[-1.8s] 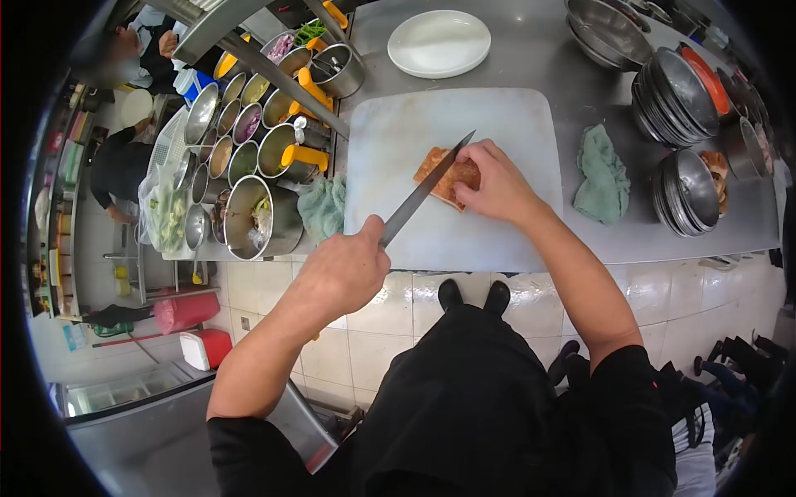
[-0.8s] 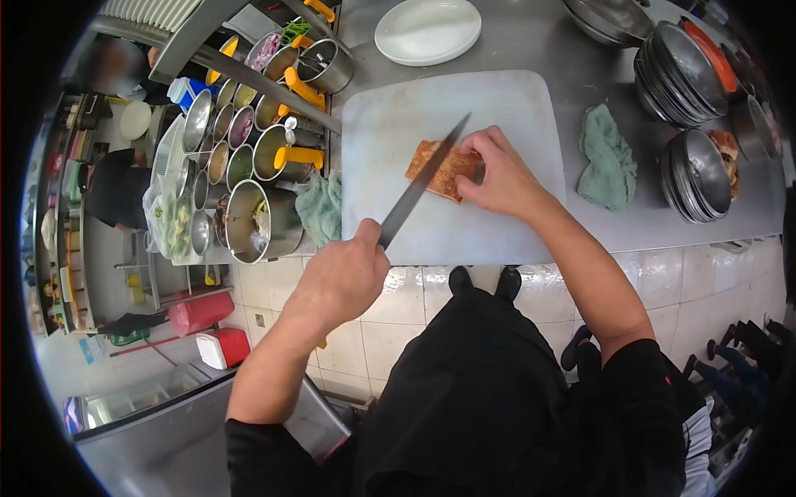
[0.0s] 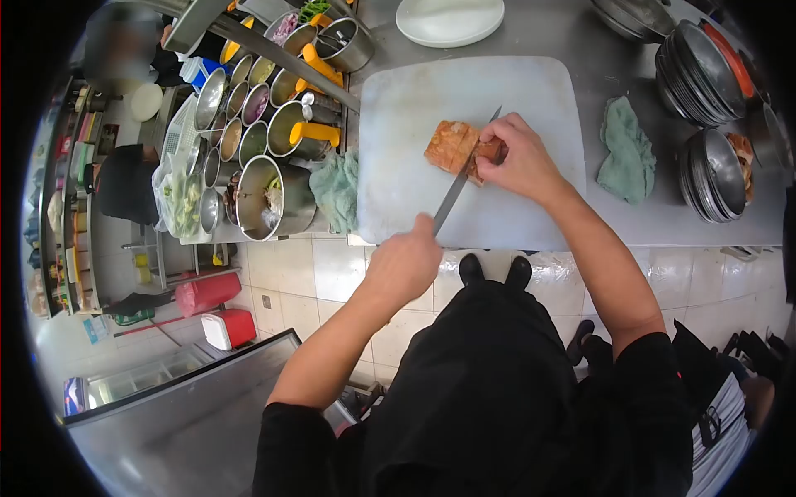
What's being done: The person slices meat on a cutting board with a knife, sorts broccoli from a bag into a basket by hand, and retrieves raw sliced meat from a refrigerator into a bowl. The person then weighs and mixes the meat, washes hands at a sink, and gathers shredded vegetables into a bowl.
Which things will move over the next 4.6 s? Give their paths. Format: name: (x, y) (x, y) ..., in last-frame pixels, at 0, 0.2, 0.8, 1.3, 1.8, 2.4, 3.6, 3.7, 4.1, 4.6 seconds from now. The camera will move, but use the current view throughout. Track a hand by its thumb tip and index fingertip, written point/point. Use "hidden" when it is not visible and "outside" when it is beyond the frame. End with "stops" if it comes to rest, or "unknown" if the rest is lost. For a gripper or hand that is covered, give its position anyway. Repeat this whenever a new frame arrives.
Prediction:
long knife with yellow handle: (448, 201) (414, 257) (416, 171) (412, 213) (250, 245) (285, 260) hidden hidden hidden hidden
block of roast pork belly: (464, 152) (464, 150) (458, 155) (454, 153) (463, 151) (463, 151) (773, 217) (782, 248) (774, 303) hidden
green cloth: (335, 189) (335, 189) (335, 189) (335, 189) (335, 189) (336, 152) (342, 149) stops
small steel bowl: (710, 70) (710, 70) (710, 70) (710, 70) (710, 70) (710, 70) (710, 70) (710, 70) (713, 67) (707, 106)
left hand: (428, 242)/(419, 235) (384, 306)/(375, 300) (397, 192)/(385, 192) (392, 244)/(384, 238) (224, 303)/(216, 305) (248, 282)/(259, 256) (761, 124)/(743, 79) (742, 95)/(721, 61) (709, 48)/(694, 40) (687, 139)/(676, 82)
right hand: (486, 160)/(489, 139) (488, 160)/(490, 136) (455, 145)/(458, 129) (456, 146)/(459, 130) (337, 220)/(319, 192) (325, 155)/(337, 132) (757, 241)/(777, 201) (771, 267)/(786, 231) (769, 309)/(780, 295) unknown

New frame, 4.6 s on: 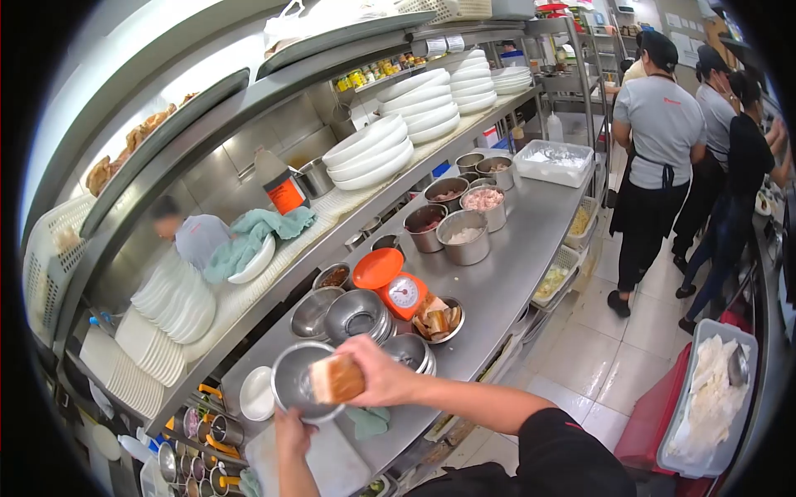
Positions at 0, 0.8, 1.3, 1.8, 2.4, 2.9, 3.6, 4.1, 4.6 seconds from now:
block of roast pork belly: (336, 379) outside hidden hidden (155, 494) (162, 496) (169, 489) stops
small steel bowl: (308, 380) outside hidden hidden (155, 491) (163, 493) (171, 487) stops
right hand: (347, 400)/(338, 355) outside (210, 496)/(193, 479) outside/(165, 496) outside outside outside outside unknown

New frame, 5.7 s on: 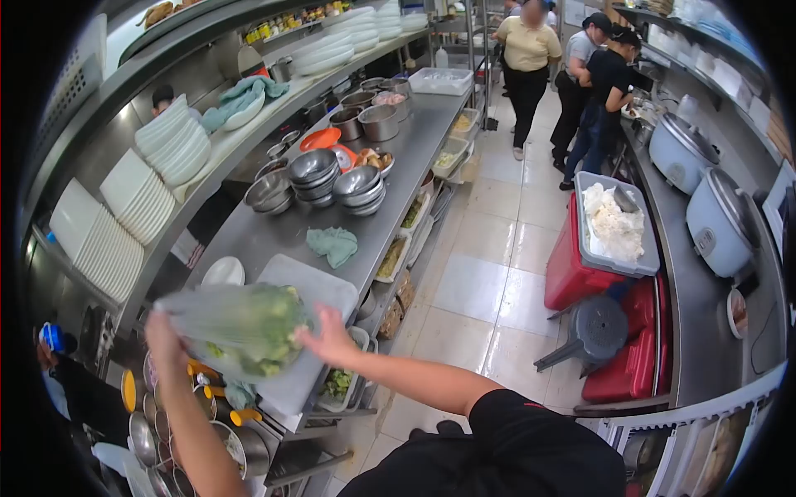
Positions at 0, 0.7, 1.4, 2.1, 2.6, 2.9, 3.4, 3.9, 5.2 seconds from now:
clear plastic bag of broccoli: (249, 328) (251, 348) (254, 352) (254, 352) (254, 352) (254, 352) (248, 337) (241, 339) (269, 286)
white plastic basket with broccoli: (341, 376) (341, 376) (341, 376) (341, 376) (345, 377) (347, 377) (352, 377) (368, 386) (265, 440)
left hand: (165, 308)/(173, 308) (180, 337)/(185, 336) (252, 212)/(228, 205) (348, 402)/(352, 410) (341, 404)/(342, 402) (346, 402)/(349, 398) (349, 377)/(350, 371) (398, 404)/(399, 401) (437, 480)/(393, 479)
right hand: (301, 334)/(322, 304) (307, 307)/(302, 283) (341, 260)/(332, 249) (383, 329)/(386, 324) (362, 338)/(354, 330) (346, 363)/(347, 357) (234, 285)/(231, 280) (239, 287)/(232, 273) (240, 320)/(235, 326)

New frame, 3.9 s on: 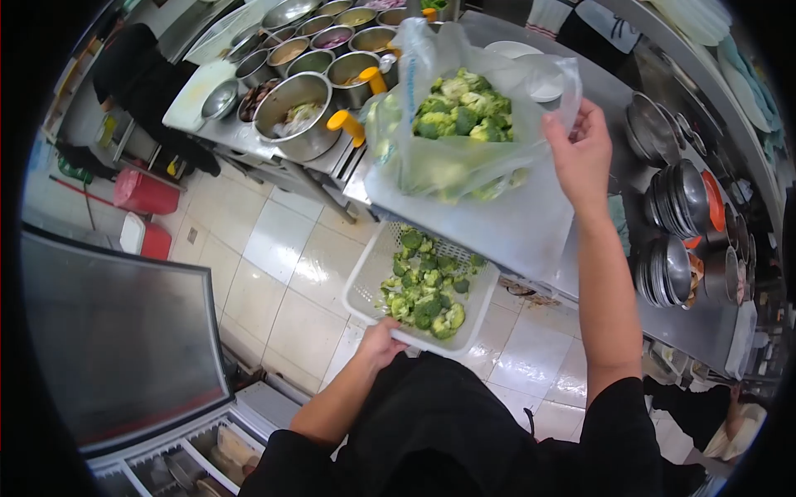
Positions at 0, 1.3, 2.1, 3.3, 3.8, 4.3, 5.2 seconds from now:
clear plastic bag of broccoli: (463, 118) (566, 191) (513, 128) (540, 121) stops
white plastic basket with broccoli: (420, 286) (268, 233) (279, 212) (343, 158) (334, 168) (318, 180) (353, 73)
broccoli floret: hidden hidden hidden hidden (395, 104) (357, 54) hidden
left hand: (397, 321)/(402, 319) (260, 455)/(268, 378) (299, 362)/(327, 319) (382, 251)/(392, 230) (382, 263)/(391, 240) (350, 271)/(359, 250) (328, 189)/(352, 169)
right hand: (547, 117)/(566, 101) (494, 143)/(481, 127) (458, 123)/(457, 100) (400, 150)/(393, 74) (383, 115)/(394, 95) (353, 64)/(362, 46) (496, 41)/(497, 24)

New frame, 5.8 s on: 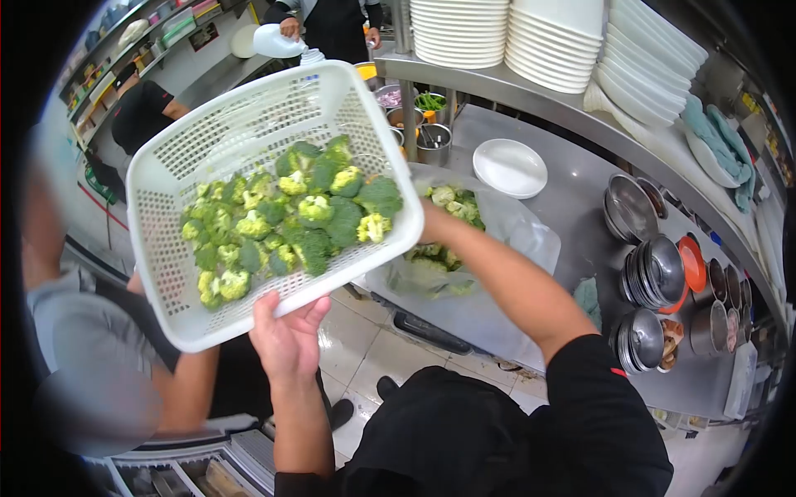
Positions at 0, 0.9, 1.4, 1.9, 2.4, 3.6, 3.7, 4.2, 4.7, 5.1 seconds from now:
clear plastic bag of broccoli: (458, 232) (440, 194) stops
white plastic basket with broccoli: (276, 205) (330, 209) (336, 212) (281, 234) (276, 238) (262, 234) (259, 235) (265, 238) (271, 243) (265, 246)
handful of broccoli florets: hidden (392, 216) (463, 146) (477, 191) (421, 195) hidden hidden hidden hidden hidden
handful of broccoli florets: hidden hidden hidden hidden hidden hidden hidden (302, 233) (414, 121) hidden
left hand: (272, 290)/(289, 272) (333, 283)/(348, 270) (340, 282)/(351, 272) (293, 304)/(302, 291) (286, 316)/(293, 303) (278, 322)/(288, 302) (275, 325)/(287, 303) stops
right hand: (391, 227)/(387, 211) (399, 259)/(379, 222) (452, 163)/(468, 137) (469, 216)/(475, 192) (411, 216)/(424, 193) (340, 258)/(313, 194) (337, 278)/(290, 214) (310, 255)/(278, 235) (402, 140)/(417, 120) (348, 208)/(353, 171)

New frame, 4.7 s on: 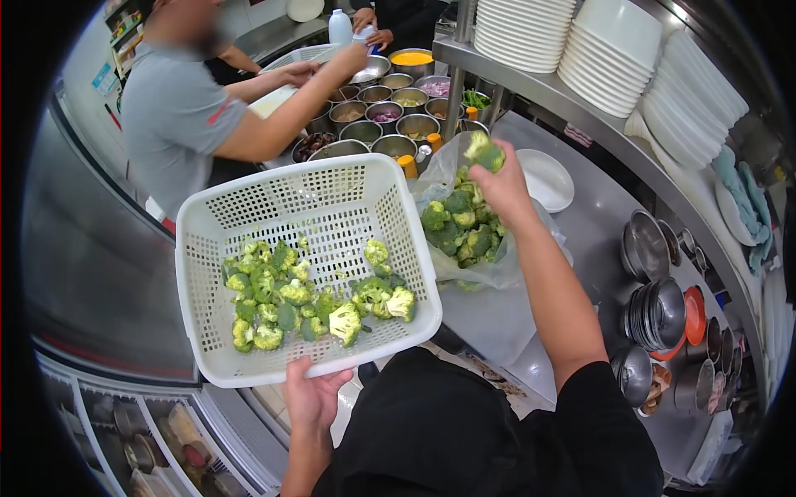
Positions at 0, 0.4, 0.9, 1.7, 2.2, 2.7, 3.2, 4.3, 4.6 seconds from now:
white plastic basket with broccoli: (307, 270) (299, 270) (299, 276) (298, 270) (288, 272) (299, 270) (301, 268) (284, 269) (281, 274)
handful of broccoli florets: hidden (345, 316) (352, 310) (478, 218) hidden hidden hidden hidden hidden
handful of broccoli florets: hidden hidden hidden (380, 276) (355, 289) (343, 291) (481, 192) hidden hidden
left hand: (304, 357)/(319, 341) (307, 357)/(320, 340) (312, 358)/(320, 338) (306, 346)/(319, 327) (304, 348)/(314, 329) (304, 347)/(311, 328) (300, 345)/(309, 327) (298, 346)/(306, 327) (293, 352)/(297, 331)
right hand: (468, 175)/(483, 150) (405, 251)/(412, 205) (363, 320)/(345, 293) (466, 236)/(474, 200) (366, 295)/(344, 271) (346, 303)/(342, 276) (476, 204)/(488, 185) (326, 304)/(292, 270) (322, 324)/(264, 301)

